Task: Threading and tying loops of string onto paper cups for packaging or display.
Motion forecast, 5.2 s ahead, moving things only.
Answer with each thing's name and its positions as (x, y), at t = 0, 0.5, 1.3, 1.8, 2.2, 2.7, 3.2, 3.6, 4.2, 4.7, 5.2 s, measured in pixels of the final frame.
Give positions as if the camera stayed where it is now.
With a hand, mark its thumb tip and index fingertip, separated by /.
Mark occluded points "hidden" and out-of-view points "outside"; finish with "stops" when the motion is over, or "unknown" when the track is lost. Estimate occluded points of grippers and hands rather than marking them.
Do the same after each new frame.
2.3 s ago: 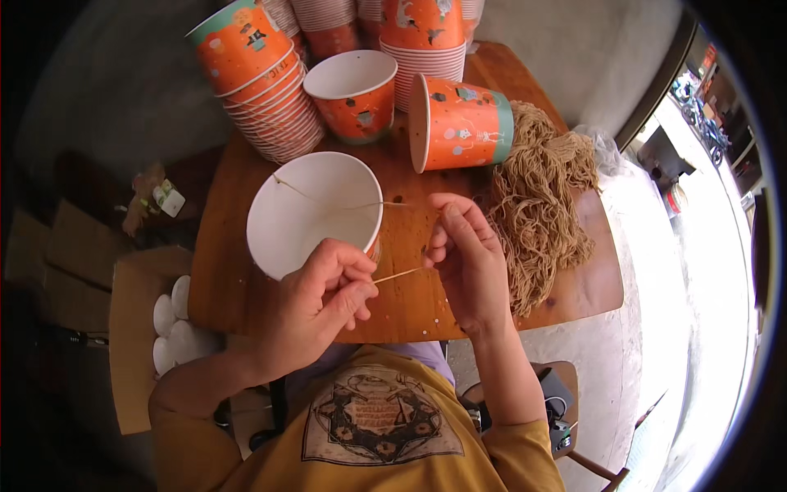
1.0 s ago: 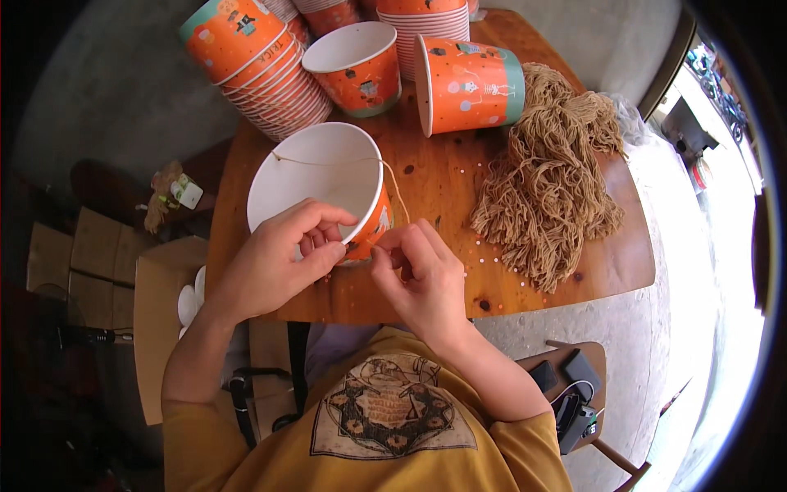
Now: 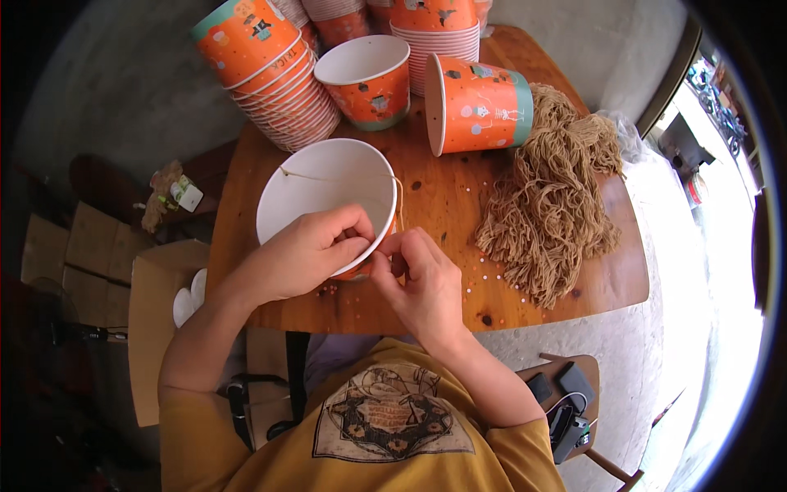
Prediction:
orange paper cup: (327, 204) (333, 203) (354, 210) (370, 208) stops
piece of tan twine: (396, 182) (387, 175) (390, 172) (395, 178) (392, 177) (394, 180) (404, 196) (420, 193) (404, 194) (411, 189) (423, 180)
left hand: (363, 242)/(367, 240) (362, 221)/(367, 212) (360, 210)/(363, 179) (375, 234)/(396, 211) (396, 217)/(400, 219) (406, 225)/(411, 229) (405, 218)/(408, 229) (396, 217)/(411, 219) (390, 226)/(392, 176) (389, 225)/(388, 184) (384, 212)/(391, 207)
right hand: (378, 258)/(391, 255) (380, 234)/(387, 223) (379, 230)/(386, 234) (386, 222)/(382, 224) (424, 244)/(411, 213) (418, 200)/(414, 188) (405, 250)/(409, 233) (430, 222)/(436, 225) (413, 226)/(414, 193) (436, 221)/(438, 189) (448, 214)/(457, 204)

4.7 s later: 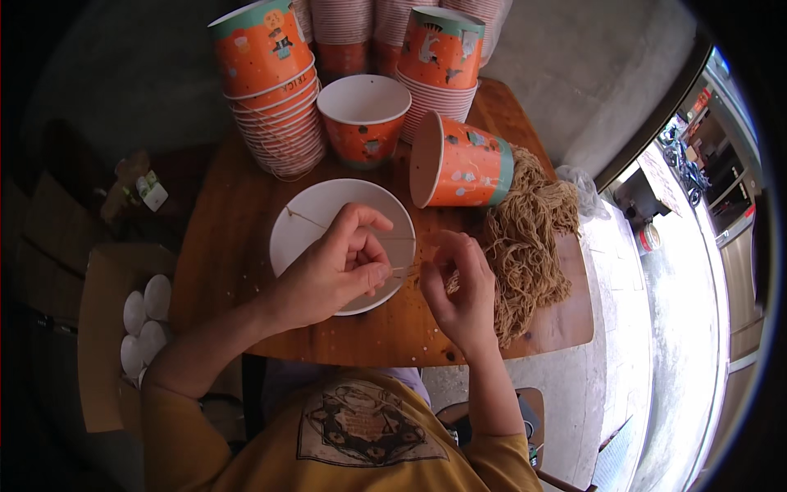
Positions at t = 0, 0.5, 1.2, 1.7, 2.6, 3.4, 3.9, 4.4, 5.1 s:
piece of tan twine: (406, 241) (415, 233) (394, 262) (406, 259) (424, 256) (421, 266) (416, 275) (419, 267) (422, 272)
left hand: (383, 271)/(386, 233) (378, 258)/(383, 253) (408, 243)/(407, 247) (403, 264)/(406, 268) (418, 261)/(413, 270) (415, 270)/(422, 259) (413, 269)/(419, 256) (410, 292)/(424, 264) (416, 298)/(430, 269)
right hand: (422, 271)/(429, 244) (431, 264)/(440, 257) (410, 288)/(408, 280) (410, 254)/(408, 246) (423, 283)/(432, 274) (434, 286)/(438, 268) (423, 282)/(431, 280) stops

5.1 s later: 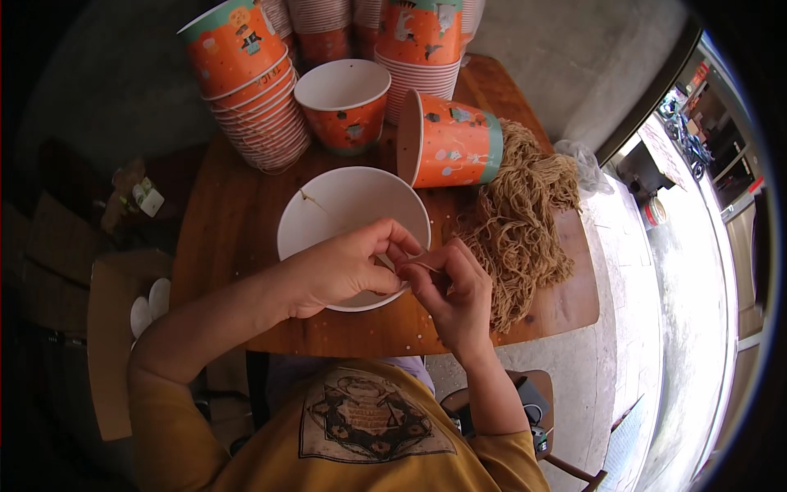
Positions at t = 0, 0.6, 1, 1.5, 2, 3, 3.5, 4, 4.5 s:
piece of tan twine: (408, 258) (417, 263) (414, 264) (412, 253) (402, 242) (412, 248) (410, 243) (412, 249) (410, 258)
left hand: (402, 287)/(417, 255) (410, 289)/(422, 255) (398, 278)/(414, 250) (385, 269)/(406, 243) (390, 288)/(394, 244) (401, 261)/(399, 252) (399, 261)/(401, 234) (398, 258)/(400, 234) (393, 265)/(396, 242)

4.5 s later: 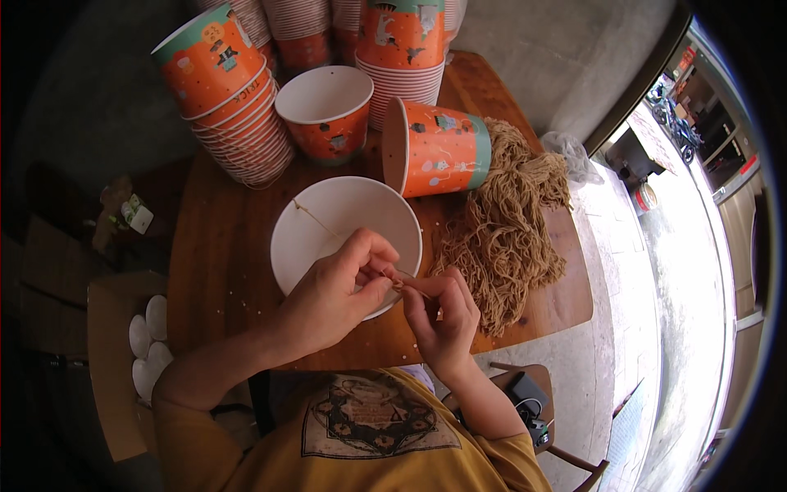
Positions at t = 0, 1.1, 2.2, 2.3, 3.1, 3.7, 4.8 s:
piece of tan twine: (401, 273) (403, 273) (399, 279) (398, 279) (410, 286) (414, 287) (416, 290)
left hand: (385, 281)/(386, 259) (391, 281)/(397, 260) (392, 273)/(391, 246) (392, 274)/(392, 247) (404, 297)/(419, 257) (395, 287)/(400, 281) (395, 295)/(399, 289)
right hand: (406, 289)/(414, 287) (401, 292)/(412, 285) (410, 294)/(411, 275) (410, 295)/(410, 276) (412, 291)/(423, 285) (421, 295)/(425, 289) (424, 309)/(431, 301)

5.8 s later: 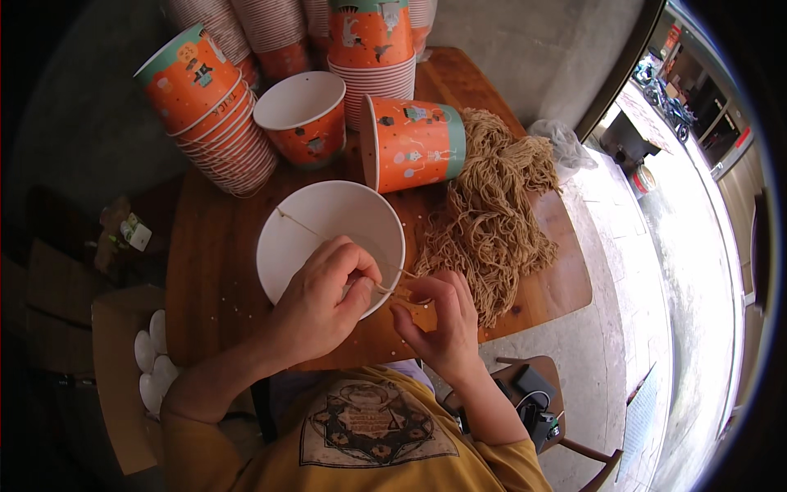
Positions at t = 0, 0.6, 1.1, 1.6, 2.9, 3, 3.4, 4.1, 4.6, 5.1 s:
orange paper cup: (330, 247) (330, 247) (330, 247) (339, 238) (336, 238) (336, 238) (330, 239) (329, 241) (135, 214) (186, 73)
piece of tan twine: (396, 283) (391, 285) (383, 284) (381, 283) (332, 259) (330, 258) (332, 260) (340, 269) hidden hidden
left hand: (368, 283)/(368, 278) (368, 284)/(369, 279) (358, 279)/(359, 275) (360, 282)/(363, 274) (316, 294)/(309, 290) (312, 301)/(306, 294) (312, 305)/(310, 296) (303, 296)/(308, 295) (69, 258)/(58, 227) (145, 296)/(143, 283)
right hand: (398, 306)/(412, 286) (408, 303)/(409, 295) (397, 313)/(400, 292) (388, 308)/(390, 292) (348, 244)/(348, 241) (349, 239)/(349, 236) (344, 237)/(346, 234) (381, 267)/(371, 246) (206, 155)/(217, 158) (233, 81)/(225, 88)

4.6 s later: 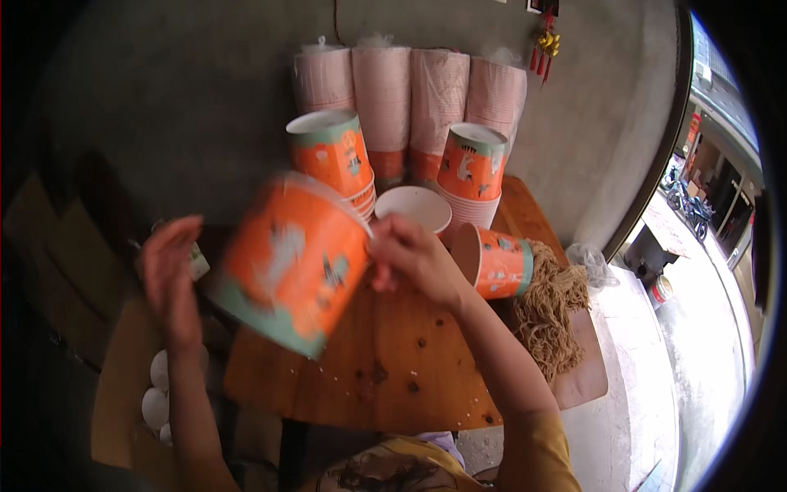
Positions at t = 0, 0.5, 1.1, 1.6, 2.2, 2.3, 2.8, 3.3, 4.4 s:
orange paper cup: (295, 264) (321, 151) (325, 160) stops
orange paper cup: (413, 212) (413, 212) (405, 233) (397, 300) (397, 308) stops
piece of tan twine: hidden hidden hidden hidden (491, 354) (486, 359) (473, 366) (470, 371) (479, 391)
left hand: (190, 265)/(185, 229) (230, 331)/(231, 318) (364, 270)/(375, 243) (363, 340)/(375, 337) (443, 411)/(443, 379) (443, 411)/(443, 385) (420, 411)/(420, 397) (414, 407)/(419, 398) (409, 431)/(404, 451)
right hand: (372, 243)/(375, 248) (356, 175)/(348, 178) (393, 262)/(399, 248) (534, 328)/(534, 320) (456, 390)/(461, 392) (445, 397)/(449, 400) (439, 392)/(434, 397) (430, 399)/(426, 403) (424, 441)/(430, 435)

